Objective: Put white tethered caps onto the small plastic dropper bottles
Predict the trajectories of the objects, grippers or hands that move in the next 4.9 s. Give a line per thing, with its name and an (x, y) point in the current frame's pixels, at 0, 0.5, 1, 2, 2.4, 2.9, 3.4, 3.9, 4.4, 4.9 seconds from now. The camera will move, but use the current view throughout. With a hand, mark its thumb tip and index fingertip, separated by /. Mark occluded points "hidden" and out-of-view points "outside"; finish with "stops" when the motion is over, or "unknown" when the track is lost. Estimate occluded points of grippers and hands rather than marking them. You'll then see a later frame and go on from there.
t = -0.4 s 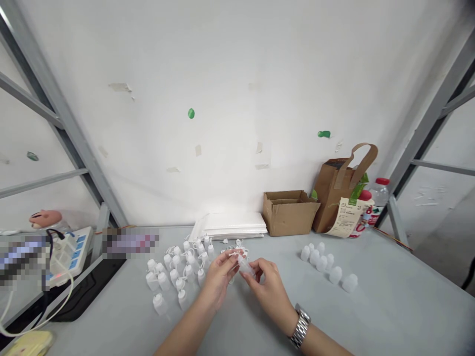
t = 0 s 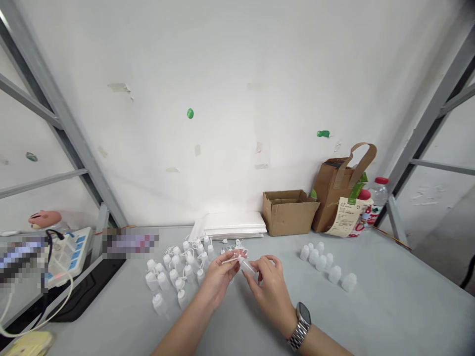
small translucent dropper bottle: (248, 267) (248, 268) (246, 267) (246, 263) (245, 263) (245, 263) (244, 264) (243, 262) (248, 255) (254, 251)
white tethered cap: (240, 257) (239, 257) (241, 257) (238, 256) (240, 254) (240, 255) (241, 255) (240, 254) (242, 249) (246, 246)
right hand: (249, 270)/(248, 271) (252, 270)/(248, 270) (248, 271)/(248, 272) (243, 266)/(245, 268) (250, 257)/(247, 274) (248, 260)/(247, 276) (246, 262)/(247, 274) (244, 266)/(246, 273) (251, 257)/(251, 260) (257, 253)/(257, 255)

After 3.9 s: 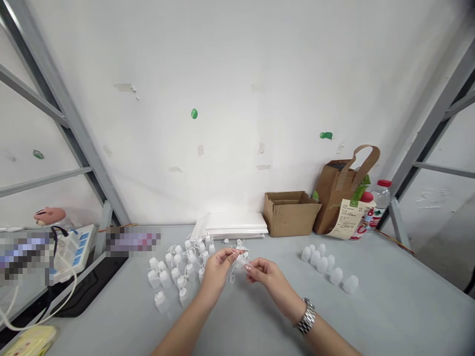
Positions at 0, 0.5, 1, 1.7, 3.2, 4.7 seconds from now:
small translucent dropper bottle: (244, 262) (250, 255) (255, 251) (248, 257) (248, 261) (274, 242)
white tethered cap: (241, 254) (243, 249) (247, 246) (239, 252) (239, 255) (274, 237)
left hand: (239, 251)/(241, 253) (243, 253)/(248, 254) (241, 255)/(244, 259) (228, 245)/(230, 236) (234, 247)/(238, 247) (237, 264)/(239, 267)
right hand: (245, 266)/(247, 273) (252, 257)/(252, 260) (259, 253)/(258, 256) (253, 263)/(252, 261) (251, 266)/(250, 266) (308, 240)/(311, 246)

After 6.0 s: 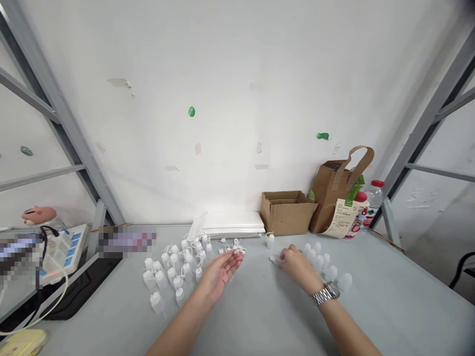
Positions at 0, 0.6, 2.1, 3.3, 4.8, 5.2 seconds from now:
small translucent dropper bottle: (277, 260) (243, 267) (244, 270) (248, 263) (249, 267) (250, 266)
left hand: (233, 252)/(236, 251) (235, 254)/(238, 251) (239, 259)/(249, 256) (242, 257)/(251, 250) (244, 262)/(252, 257) (247, 262)/(253, 251)
right hand: (284, 263)/(281, 262) (243, 271)/(245, 274) (245, 272)/(241, 277) (243, 267)/(250, 269) (243, 270)/(248, 274) (246, 269)/(251, 274)

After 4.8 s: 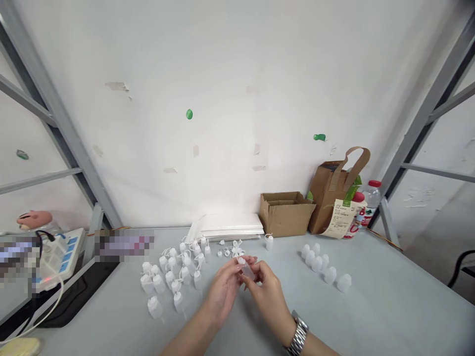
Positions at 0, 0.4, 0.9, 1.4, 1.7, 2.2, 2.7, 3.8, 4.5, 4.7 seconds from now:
left hand: (243, 265)/(251, 259) (246, 265)/(251, 254) (240, 262)/(251, 256) (240, 262)/(249, 252) (240, 263)/(249, 254) (241, 263)/(249, 256) (243, 266)/(250, 253) (245, 262)/(248, 252) (241, 261)/(246, 251) (240, 261)/(246, 255)

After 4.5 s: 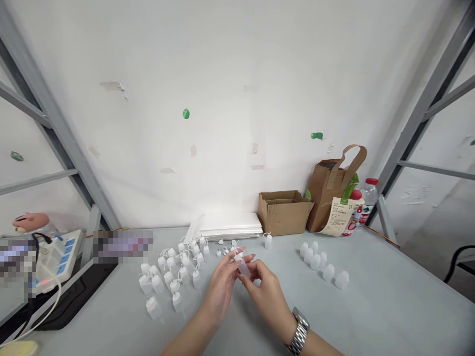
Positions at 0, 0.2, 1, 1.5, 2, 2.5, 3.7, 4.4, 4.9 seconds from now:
right hand: (241, 273)/(241, 272) (242, 273)/(242, 273) (248, 271)/(248, 276) (251, 272)/(247, 278) (250, 271)/(247, 275) (253, 273)/(250, 283) (236, 277)/(248, 279) (233, 280)/(245, 281) (235, 277)/(241, 277)

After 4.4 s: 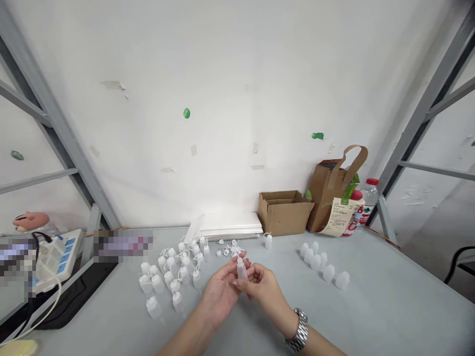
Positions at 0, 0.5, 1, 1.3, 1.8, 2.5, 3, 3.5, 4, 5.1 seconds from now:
small translucent dropper bottle: (242, 272) (242, 271) (254, 252) (254, 252) (252, 254) (252, 255) (251, 256) (250, 257) (251, 257) (244, 269)
white nozzle cap with tether: (240, 261) (241, 261) (252, 242) (251, 242) (250, 244) (249, 245) (249, 246) (247, 247) (248, 248) (241, 258)
white tethered cap: hidden hidden hidden hidden hidden hidden (235, 265) (235, 267) (235, 269) (232, 254)
left hand: (239, 263)/(244, 254) (238, 256)/(247, 256) (235, 262)/(233, 256) (232, 268)/(234, 254) (228, 265)/(235, 261) (232, 261)/(234, 265) (227, 265)/(233, 249) (233, 268)/(238, 266) (235, 272)/(241, 268) (230, 253)/(231, 251)
right hand: (233, 280)/(245, 281) (235, 277)/(241, 277) (249, 259)/(250, 260) (249, 258)/(250, 260) (248, 259)/(249, 261) (247, 262)/(247, 263) (247, 261)/(247, 263) (246, 262)/(246, 265) (246, 262)/(247, 265) (239, 274)/(245, 276)

